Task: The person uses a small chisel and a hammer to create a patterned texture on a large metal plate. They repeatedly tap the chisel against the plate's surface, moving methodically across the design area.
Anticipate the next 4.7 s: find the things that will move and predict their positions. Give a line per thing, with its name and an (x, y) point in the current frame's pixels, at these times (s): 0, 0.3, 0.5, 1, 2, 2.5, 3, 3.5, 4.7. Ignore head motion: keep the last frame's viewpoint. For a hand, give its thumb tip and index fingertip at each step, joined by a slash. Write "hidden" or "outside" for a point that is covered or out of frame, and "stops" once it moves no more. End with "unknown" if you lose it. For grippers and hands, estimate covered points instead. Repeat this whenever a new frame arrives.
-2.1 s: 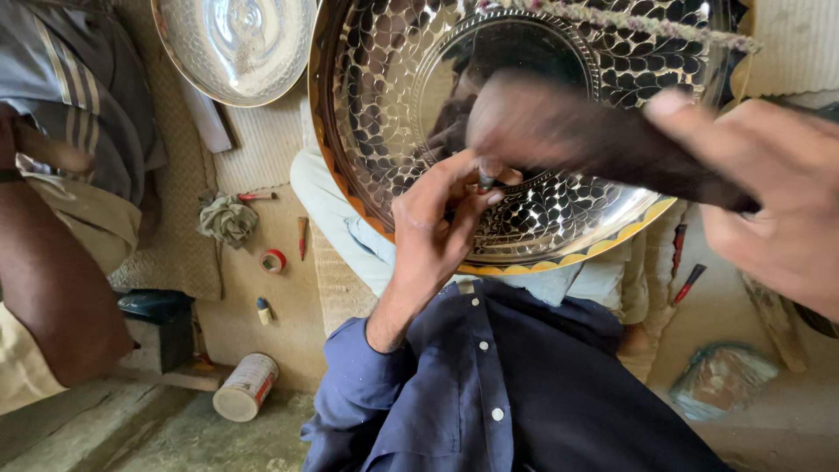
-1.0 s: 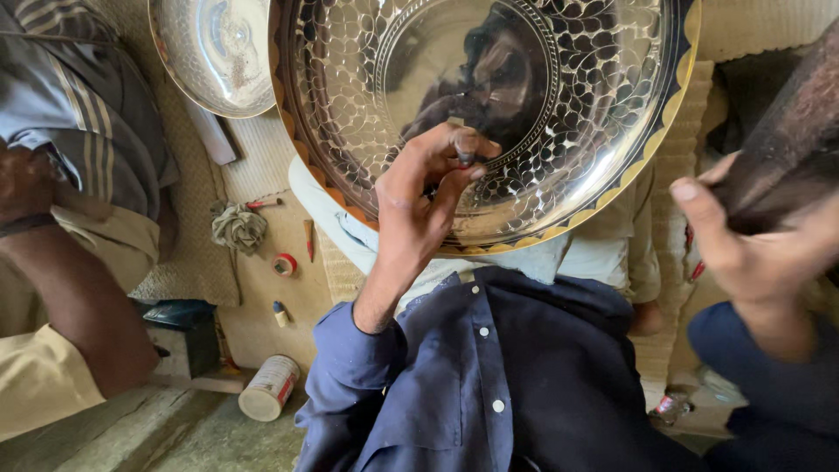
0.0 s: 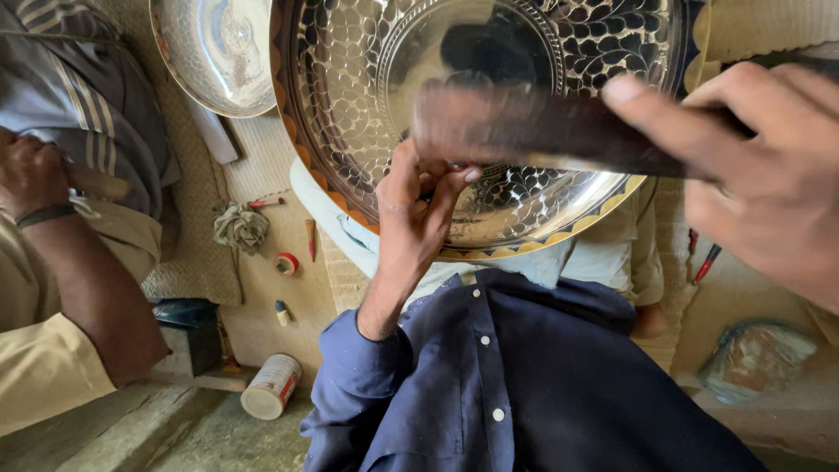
dark wooden mallet: (570, 131) (593, 74) (590, 77) (569, 133) (635, 99) (587, 141) (583, 122) (639, 80) (615, 106)
small chisel with red band: (455, 165) (453, 153) (454, 155) (456, 152) (459, 147) (475, 153) (491, 160) (499, 151) (503, 152)
left hand: (470, 164)/(448, 135) (465, 169)/(449, 140) (466, 168)/(451, 149) (467, 177)/(458, 151) (488, 165)/(453, 121) (498, 173)/(493, 149) (501, 170)/(496, 142) (497, 171)/(497, 139) (503, 172)/(504, 149)
right hand: (693, 154)/(622, 94) (685, 145)/(625, 65) (685, 151)/(623, 73) (710, 149)/(625, 91) (675, 156)/(719, 60) (716, 144)/(659, 100) (717, 149)/(627, 108) (693, 151)/(659, 73) (717, 148)/(653, 83)

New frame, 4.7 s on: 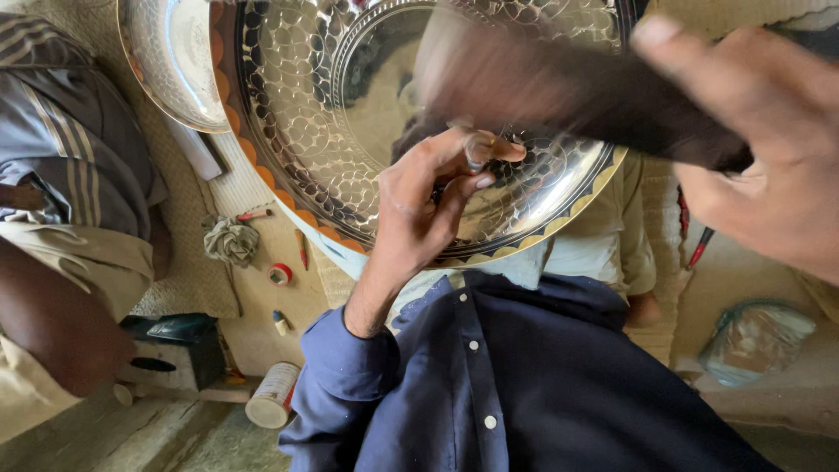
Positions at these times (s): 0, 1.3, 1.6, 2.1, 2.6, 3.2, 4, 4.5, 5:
dark wooden mallet: (590, 94) (571, 96) (563, 123) (554, 106) (564, 123) (568, 127) (564, 136) (569, 96) (553, 121)
small chisel with red band: (477, 153) (442, 156) (449, 158) (460, 162) (462, 169) (464, 173) (465, 163) (466, 156) (448, 178)
left hand: (480, 174)/(476, 151) (467, 171)/(434, 138) (470, 173)/(441, 148) (474, 172)/(454, 142) (471, 175)/(459, 137) (476, 177)/(469, 149) (476, 177)/(466, 152) (479, 178)/(460, 148) (466, 188)/(435, 151)
right hand: (703, 128)/(624, 68) (693, 105)/(632, 46) (713, 90)/(619, 77) (692, 123)/(594, 86) (689, 118)/(599, 93) (684, 125)/(613, 94) (697, 123)/(608, 92) (726, 125)/(605, 87) (686, 102)/(592, 79)

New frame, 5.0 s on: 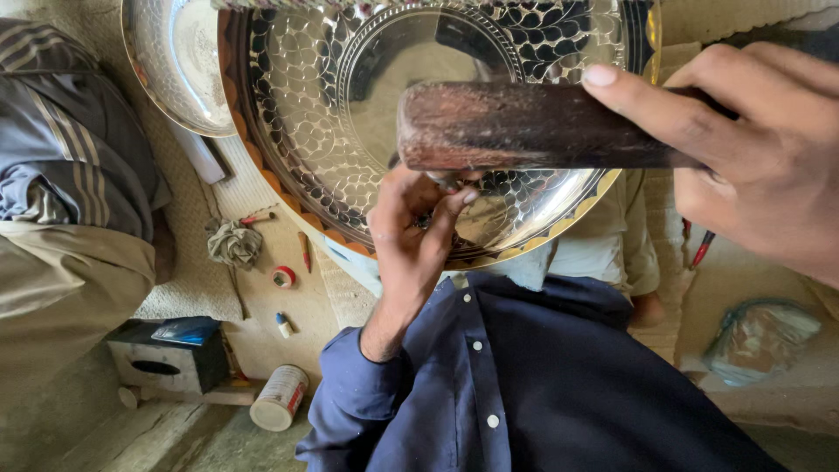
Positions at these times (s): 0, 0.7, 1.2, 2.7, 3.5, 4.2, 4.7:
dark wooden mallet: (551, 126) (555, 142) (563, 104) (565, 102) (575, 127) (715, 228) (746, 351)
small chisel with red band: (448, 182) (457, 191) (454, 174) (459, 173) (399, 186) (529, 205) (528, 238)
left hand: (466, 192)/(435, 156) (467, 191)/(455, 164) (467, 195)/(451, 162) (471, 197)/(459, 165) (434, 189)/(395, 174) (497, 216)/(544, 185) (500, 238)/(556, 227)
right hand: (681, 107)/(588, 85) (702, 125)/(593, 92) (684, 133)/(596, 80) (684, 140)/(599, 85) (695, 166)/(625, 78) (618, 281)/(664, 257) (663, 304)/(797, 346)

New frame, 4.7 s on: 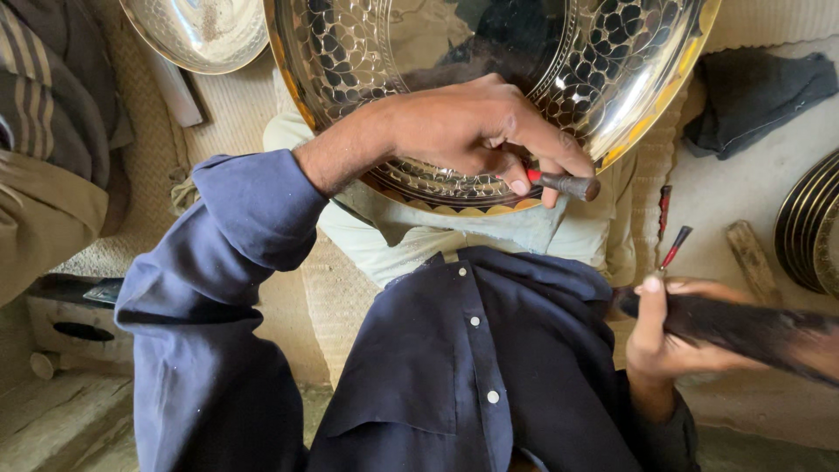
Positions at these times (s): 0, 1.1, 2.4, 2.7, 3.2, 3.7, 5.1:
dark wooden mallet: (741, 330) (693, 214) (726, 200) (709, 217) (726, 214) (753, 251) (671, 131)
small chisel with red band: (561, 182) (575, 169) (574, 172) (573, 176) (570, 151) (565, 160) (563, 142)
left hand: (527, 184)/(598, 169) (530, 172)/(603, 162) (515, 158)/(602, 154) (513, 164)/(603, 158) (536, 159)/(616, 132) (514, 160)/(593, 144) (537, 162)/(588, 110)
right hand: (659, 287)/(794, 322) (668, 258)/(732, 236) (709, 243)/(766, 201) (707, 246)/(768, 213) (664, 240)/(756, 192) (672, 245)/(810, 245) (693, 192)/(773, 127)

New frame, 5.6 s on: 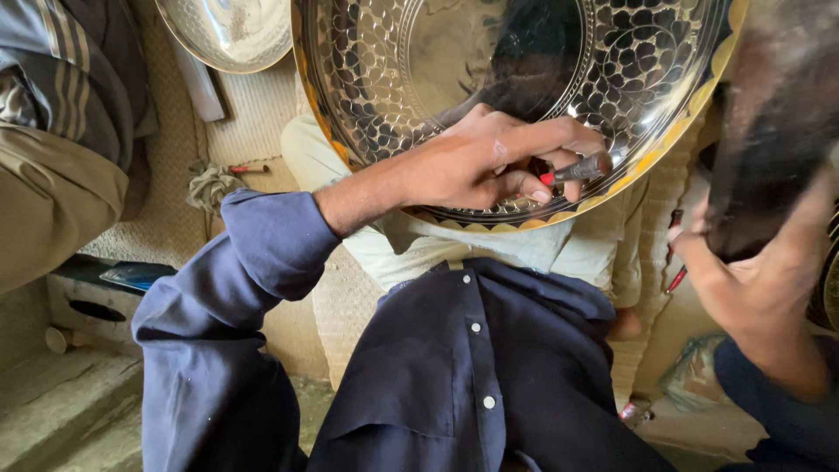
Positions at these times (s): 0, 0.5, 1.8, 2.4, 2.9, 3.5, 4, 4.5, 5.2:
dark wooden mallet: (773, 138) (662, 168) (591, 156) (605, 148) (627, 118) (616, 122) (603, 153) (610, 136) (610, 108)
small chisel with red band: (574, 170) (566, 182) (500, 196) (502, 189) (505, 172) (502, 172) (495, 196) (478, 176) (489, 176)
left hand: (546, 195)/(599, 143) (545, 197)/(607, 148) (509, 201)/(488, 167) (516, 199)/(499, 153) (517, 197)/(503, 144) (516, 196)/(504, 142) (502, 212)/(491, 178) (505, 192)/(471, 150) (509, 193)/(483, 148)
right hand: (697, 221)/(788, 142) (694, 225)/(753, 158) (716, 181)/(627, 121) (737, 172)/(635, 111) (746, 178)/(659, 100) (740, 189)/(651, 99) (735, 185)/(639, 122) (744, 178)/(651, 108) (726, 162)/(661, 68)

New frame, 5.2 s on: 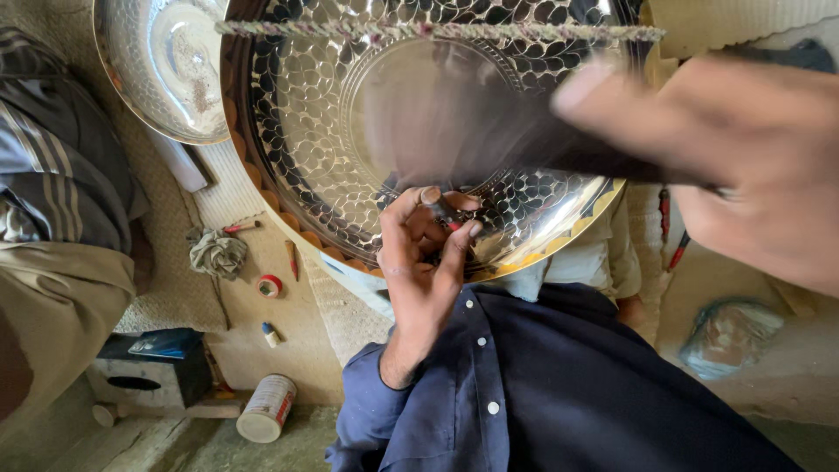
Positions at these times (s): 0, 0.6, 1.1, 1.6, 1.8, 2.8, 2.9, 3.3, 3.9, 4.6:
dark wooden mallet: (537, 134) (551, 112) (549, 161) (547, 132) (542, 144) (637, 62) (554, 144) (554, 135) (565, 160) (570, 133)
left hand: (468, 222)/(430, 189) (468, 221)/(434, 187) (469, 221)/(435, 192) (467, 227)/(436, 193) (466, 227)/(435, 192) (474, 220)/(448, 178) (474, 220)/(448, 178) (473, 222)/(449, 175) (474, 225)/(452, 177) (472, 222)/(455, 179)
right hand: (669, 162)/(571, 97) (670, 165)/(592, 78) (689, 168)/(566, 126) (686, 168)/(573, 117) (686, 166)/(568, 120) (689, 139)/(608, 95) (695, 152)/(593, 110) (683, 185)/(592, 122) (690, 184)/(601, 118) (688, 177)/(604, 112)

